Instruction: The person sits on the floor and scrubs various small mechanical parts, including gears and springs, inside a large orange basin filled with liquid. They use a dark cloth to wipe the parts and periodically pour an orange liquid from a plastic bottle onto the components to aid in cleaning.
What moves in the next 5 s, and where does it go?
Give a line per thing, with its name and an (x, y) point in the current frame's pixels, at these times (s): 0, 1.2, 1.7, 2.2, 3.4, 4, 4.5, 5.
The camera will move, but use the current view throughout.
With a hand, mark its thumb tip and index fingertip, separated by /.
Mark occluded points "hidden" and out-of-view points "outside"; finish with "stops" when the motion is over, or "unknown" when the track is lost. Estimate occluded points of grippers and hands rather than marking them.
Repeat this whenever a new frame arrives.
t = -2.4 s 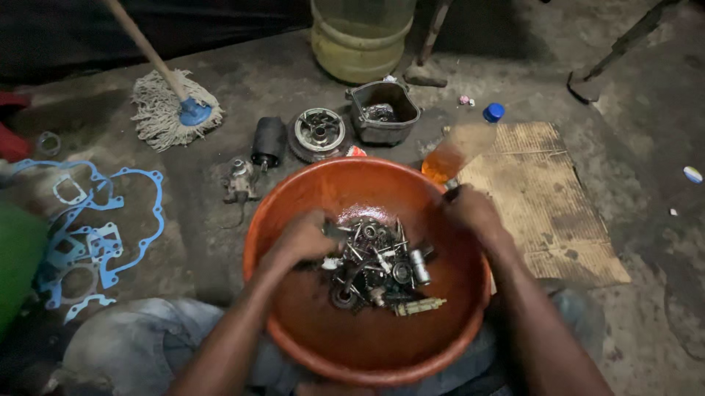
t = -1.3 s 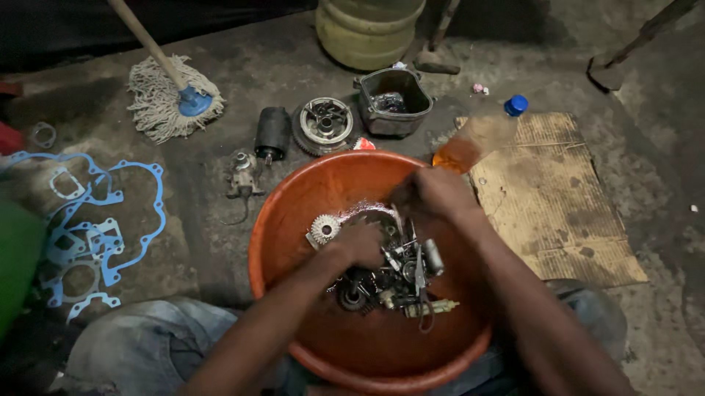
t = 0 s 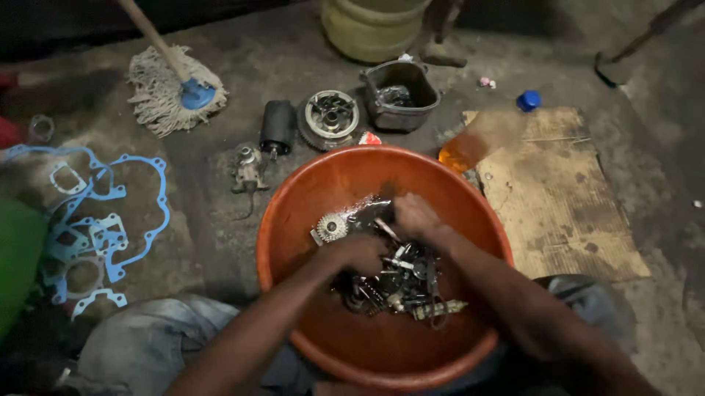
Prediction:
dark cleaning cloth: (388, 209) (406, 201) (394, 191) (384, 216) (380, 200) (383, 195) (384, 200) (378, 214)
left hand: (374, 271)/(383, 262) (378, 198)/(380, 201) (366, 195)/(366, 195) (334, 166)/(356, 191) (309, 158)/(356, 186) (334, 158)/(344, 170) (342, 157)/(345, 170) (351, 174)/(344, 178)
right hand: (382, 227)/(396, 219) (392, 203)/(390, 203) (393, 197)/(399, 183) (381, 223)/(389, 219) (368, 199)/(377, 184) (377, 200)/(380, 190) (374, 205)/(377, 195) (374, 223)/(382, 220)

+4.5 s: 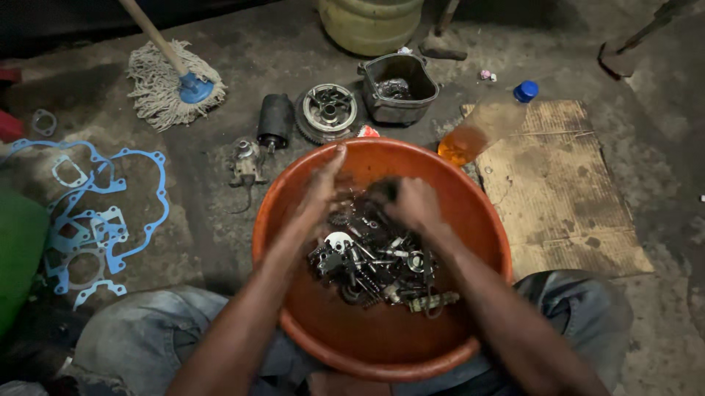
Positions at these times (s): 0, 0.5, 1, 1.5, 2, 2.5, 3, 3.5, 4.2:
dark cleaning cloth: (382, 192) (378, 207) (376, 199) (378, 194) (379, 193) (378, 203) (379, 194) (386, 194) (399, 192)
left hand: (339, 148)/(343, 162) (349, 165)/(343, 170) (349, 176)/(343, 181) (347, 178)/(337, 174) (347, 177)/(344, 175) (348, 178)/(340, 174) (352, 179)/(338, 174) (347, 180)/(334, 175) (351, 195)/(340, 189)
right hand: (373, 197)/(375, 187) (374, 216)/(381, 213) (370, 214)/(381, 209) (376, 204)/(385, 202) (377, 207)/(386, 206) (382, 213)/(384, 214) (383, 202)/(380, 202) (384, 195)/(391, 190) (398, 195)/(403, 193)

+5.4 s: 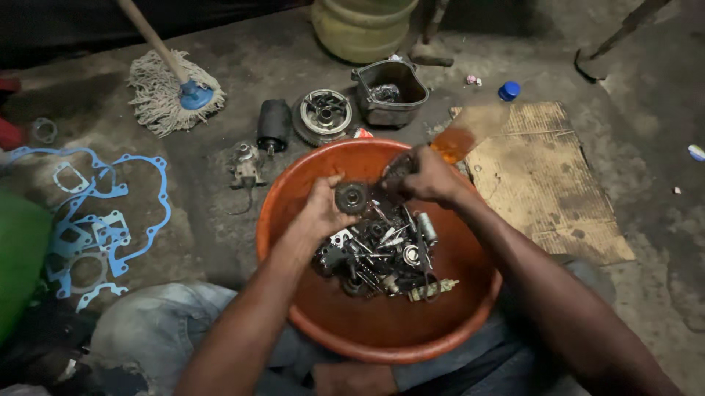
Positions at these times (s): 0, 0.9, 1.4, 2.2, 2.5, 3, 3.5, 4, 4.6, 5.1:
dark cleaning cloth: (398, 173) (383, 187) (370, 192) (396, 185) (384, 192) (376, 194) (370, 193) (367, 204) (378, 201) (378, 188)
left hand: (340, 173)/(360, 180) (349, 177)/(361, 177) (347, 173)/(359, 173) (348, 173)/(367, 175) (350, 165)/(365, 172) (355, 173)/(366, 173) (349, 178)/(359, 177) (346, 177)/(362, 175) stops
right hand: (388, 184)/(389, 182) (376, 194)/(374, 177) (363, 204)/(355, 189) (387, 189)/(392, 177) (376, 196)/(371, 179) (368, 192)/(363, 176) (366, 200)/(360, 180) (361, 217)/(351, 197) (374, 208)/(363, 190) (371, 193)/(365, 175)

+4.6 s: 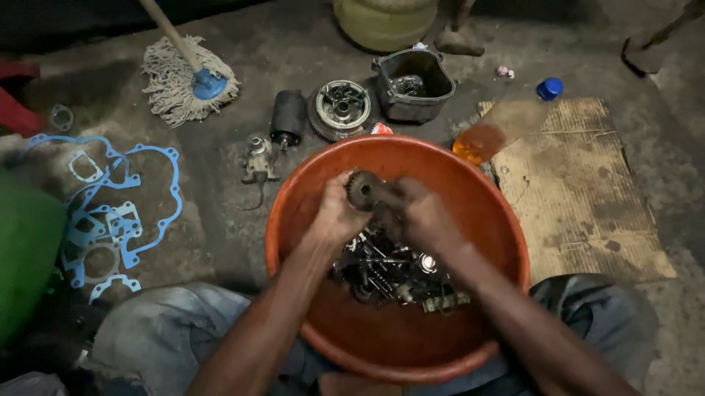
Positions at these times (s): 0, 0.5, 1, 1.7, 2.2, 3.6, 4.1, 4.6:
dark cleaning cloth: (390, 205) (389, 191) (386, 199) (396, 190) (389, 209) (404, 196) (386, 200) (380, 204)
left hand: (354, 171)/(365, 167) (353, 172)/(365, 169) (357, 182)/(372, 181) (361, 174)/(377, 175) (359, 176)/(376, 172) (352, 162)/(357, 177) (360, 171)/(370, 174) (356, 174)/(371, 181)
right hand: (385, 211)/(374, 193) (382, 196)/(377, 176) (375, 198)/(371, 179) (386, 195)/(382, 174) (379, 216)/(371, 200) (404, 200)/(403, 192) (388, 199)/(375, 186) (385, 205)/(372, 193)

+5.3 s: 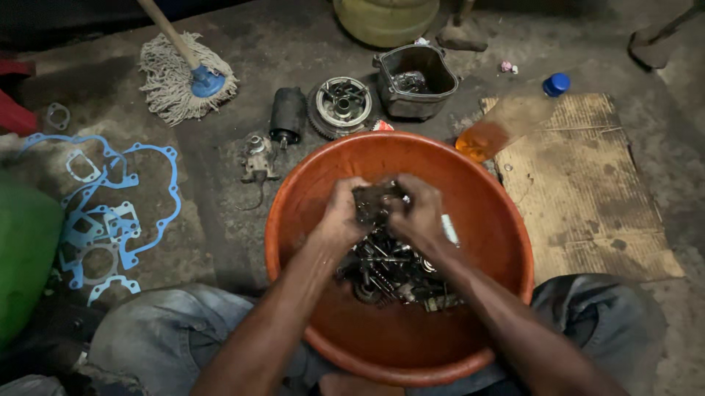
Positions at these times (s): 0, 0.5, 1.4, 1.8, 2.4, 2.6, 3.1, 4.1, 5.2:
dark cleaning cloth: (390, 198) (399, 193) (385, 200) (396, 201) (399, 196) (397, 202) (389, 194) (374, 195) (446, 204)
metal cluster gear: (367, 204) (361, 201) (363, 204) (367, 206) (357, 204) (357, 204) (353, 195) (355, 192) hidden
left hand: (364, 181)/(372, 184) (364, 177)/(375, 179) (361, 178)/(372, 181) (365, 190)/(368, 190) (352, 181)/(362, 186) (347, 181)/(361, 184) (353, 171)/(362, 180) (350, 170)/(363, 172) (364, 193)/(350, 197)
right hand: (401, 202)/(387, 185) (403, 190)/(395, 178) (380, 213)/(379, 180) (393, 206)/(387, 185) (401, 198)/(392, 192) (397, 215)/(401, 212) (388, 194)/(384, 176) (371, 204)/(370, 186) (439, 213)/(447, 210)

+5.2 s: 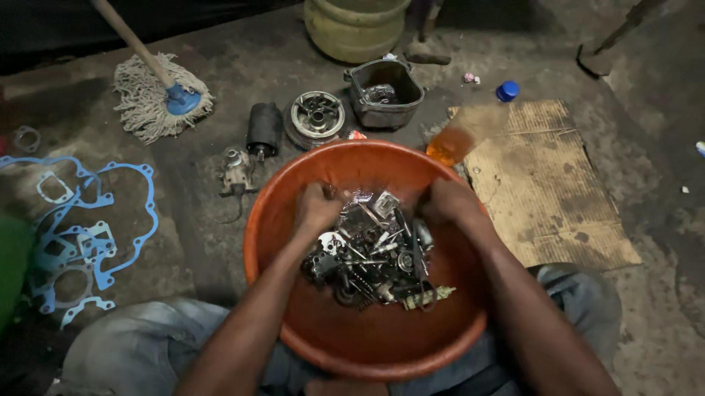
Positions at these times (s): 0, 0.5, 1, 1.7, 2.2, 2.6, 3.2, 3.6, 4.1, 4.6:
dark cleaning cloth: (424, 202) (425, 183) hidden hidden hidden hidden hidden hidden hidden hidden
metal scissors with dark handles: (420, 264) (427, 228) (413, 186) (408, 139) (511, 98) (507, 98) (573, 75) (667, 31) (644, 42) (628, 76)
left hand: (345, 195)/(332, 200) (364, 208)/(353, 187) (391, 193)/(387, 185) (383, 163)/(392, 160) (420, 155)/(422, 151) (421, 161)/(416, 160) (444, 135)/(427, 132) (491, 113)/(480, 89) (525, 96)/(513, 77) (522, 95)/(510, 79)
right hand: (418, 211)/(426, 207) (418, 190)/(413, 186) (426, 156)/(424, 151) (413, 202)/(403, 194) (435, 153)/(430, 152) (430, 162)/(428, 155) (466, 129)/(462, 124) (556, 70)/(549, 64) (538, 78)/(534, 71) (544, 83)/(533, 70)

